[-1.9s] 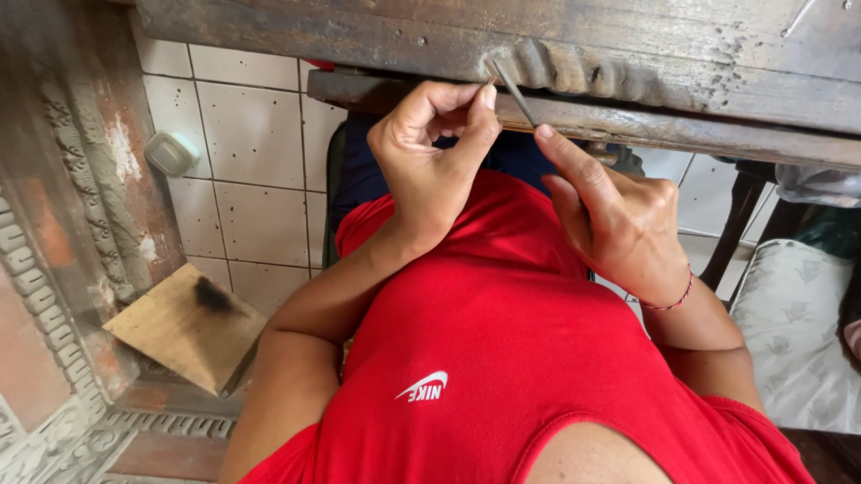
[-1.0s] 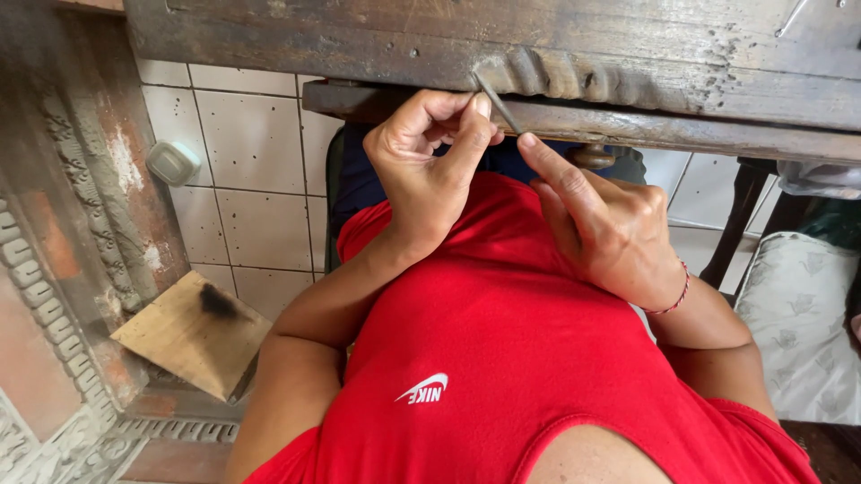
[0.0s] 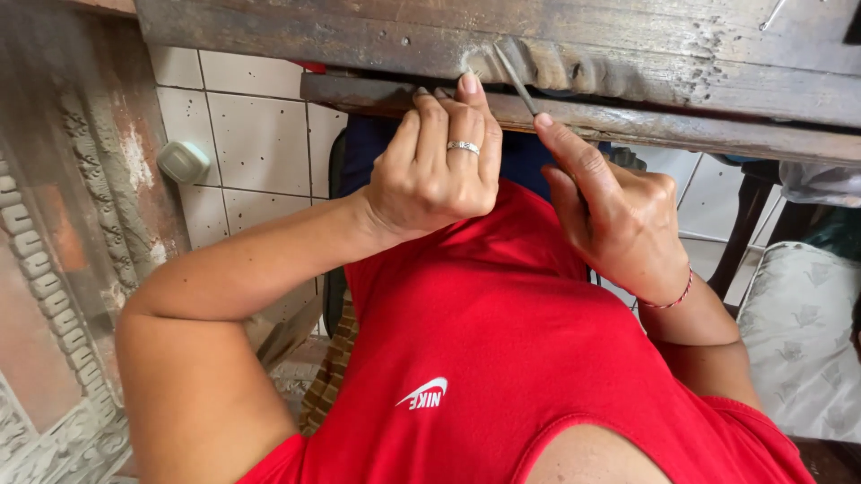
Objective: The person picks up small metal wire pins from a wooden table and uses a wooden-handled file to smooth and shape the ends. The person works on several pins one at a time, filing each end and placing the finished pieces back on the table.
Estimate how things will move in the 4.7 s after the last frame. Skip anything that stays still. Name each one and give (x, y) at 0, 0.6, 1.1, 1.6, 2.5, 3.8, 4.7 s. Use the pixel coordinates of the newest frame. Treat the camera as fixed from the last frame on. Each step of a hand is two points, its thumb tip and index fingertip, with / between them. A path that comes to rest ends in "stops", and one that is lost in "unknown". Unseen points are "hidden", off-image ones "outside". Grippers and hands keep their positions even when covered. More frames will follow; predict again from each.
wooden-handled metal file: (537, 117) (506, 84) (518, 99) (591, 65) outside outside outside
thin silver wire pin: (468, 71) (472, 72) (470, 71) (476, 48) hidden hidden hidden
left hand: (463, 78)/(467, 87) (478, 88)/(469, 79) (469, 83)/(467, 78) (475, 56)/(472, 84) outside (605, 62)/(613, 32) (758, 21)/(771, 8)
right hand: (552, 165)/(548, 126) (537, 146)/(517, 97) (535, 157)/(525, 106) (593, 118)/(602, 48) (720, 39)/(744, 51) outside (826, 19)/(843, 56)

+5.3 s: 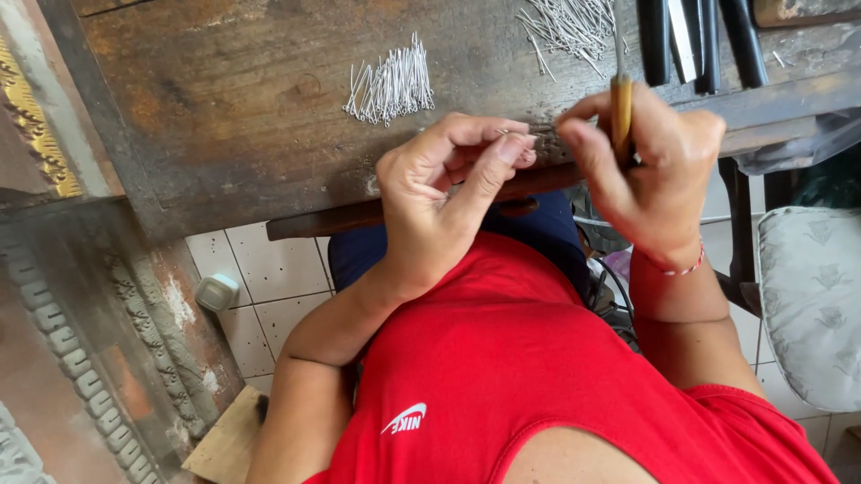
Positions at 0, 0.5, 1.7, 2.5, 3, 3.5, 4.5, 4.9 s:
wooden-handled metal file: (622, 81) (564, 14) (520, 226) (480, 232) (480, 236) (490, 193) (438, 196) (437, 215)
small bunch of silver wire pins: (515, 134) (454, 157) (484, 274) (450, 255) (448, 244) (444, 232) (379, 200) (393, 214)
left hand: (514, 145)/(518, 135) (452, 163)/(457, 155) (475, 259)/(490, 247) (447, 248)/(446, 240) (445, 249)/(440, 237) (432, 239)/(430, 240) (376, 214)/(387, 210) (390, 227)/(393, 228)
right hand: (566, 112)/(574, 120) (551, 58)/(585, 76) (479, 281)/(492, 206) (449, 265)/(464, 212) (444, 257)/(458, 215) (454, 226)/(462, 221) (454, 231)/(450, 187) (462, 244)/(443, 213)

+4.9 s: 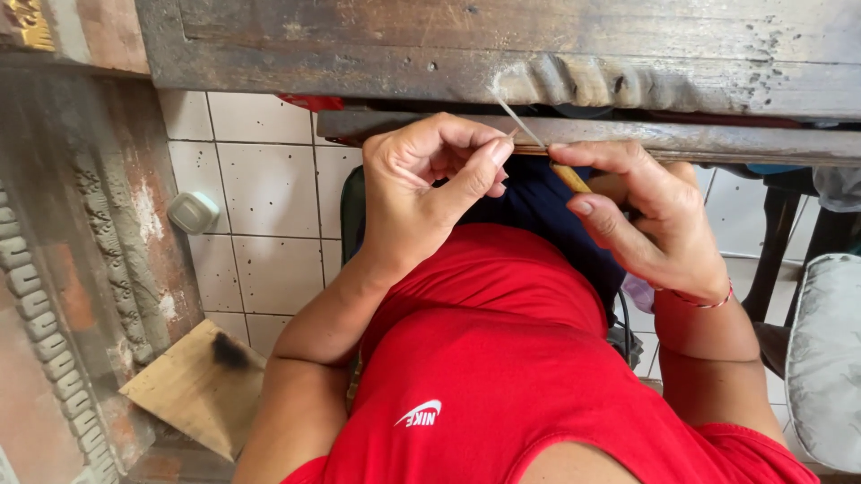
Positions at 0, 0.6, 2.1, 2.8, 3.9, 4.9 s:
wooden-handled metal file: (550, 155) (533, 171) (523, 130) (521, 120) (601, 206) (547, 147)
small bunch of silver wire pins: (513, 133) (512, 146) (496, 104) (498, 100) (536, 248) (511, 135)
left hand: (507, 149)/(503, 153) (503, 154)/(500, 162) (496, 113)/(498, 123) (496, 112)/(497, 130) (528, 242)/(527, 245) (503, 151)/(504, 153)
right hand: (573, 199)/(559, 154) (570, 203)/(563, 159) (549, 172)/(531, 141) (544, 166)/(528, 129) (546, 240)/(540, 231) (561, 197)/(557, 137)

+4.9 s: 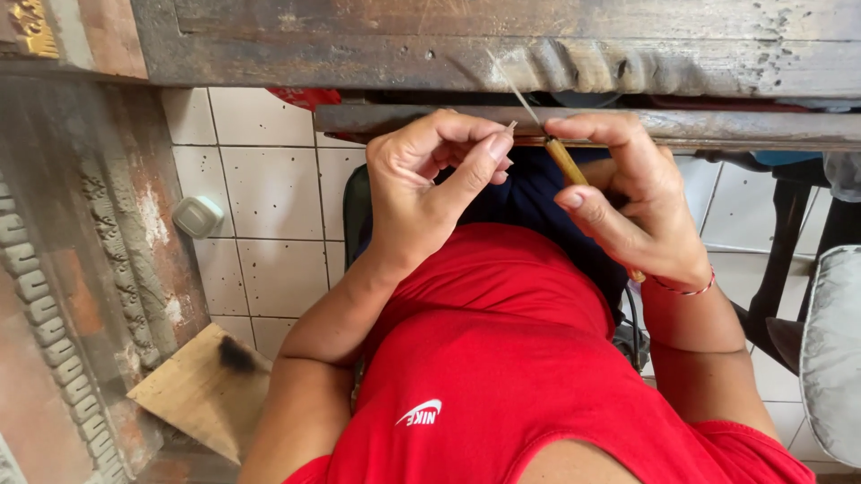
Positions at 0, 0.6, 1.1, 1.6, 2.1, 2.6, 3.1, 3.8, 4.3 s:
wooden-handled metal file: (549, 138) (542, 157) (552, 126) (520, 115) (548, 134) (544, 117) (576, 106) (549, 138) (542, 83)
small bunch of silver wire pins: (511, 126) (516, 139) (495, 93) (497, 94) (496, 90) (498, 88) (497, 100) (497, 86) (500, 71)
left hand: (503, 143)/(505, 145) (506, 154)/(506, 155) (494, 107)/(496, 112) (496, 105)/(497, 115) (494, 103)/(497, 111) (494, 104)/(496, 109) (493, 112)/(489, 106) (491, 96)/(492, 103) (502, 88)/(501, 103)
right hand: (564, 189)/(559, 128) (564, 200)/(549, 156) (562, 180)/(569, 130) (550, 161)/(530, 124) (564, 176)/(557, 139) (561, 169)/(553, 122) (580, 158)/(583, 104) (572, 184)/(559, 146) (570, 147)/(566, 94)

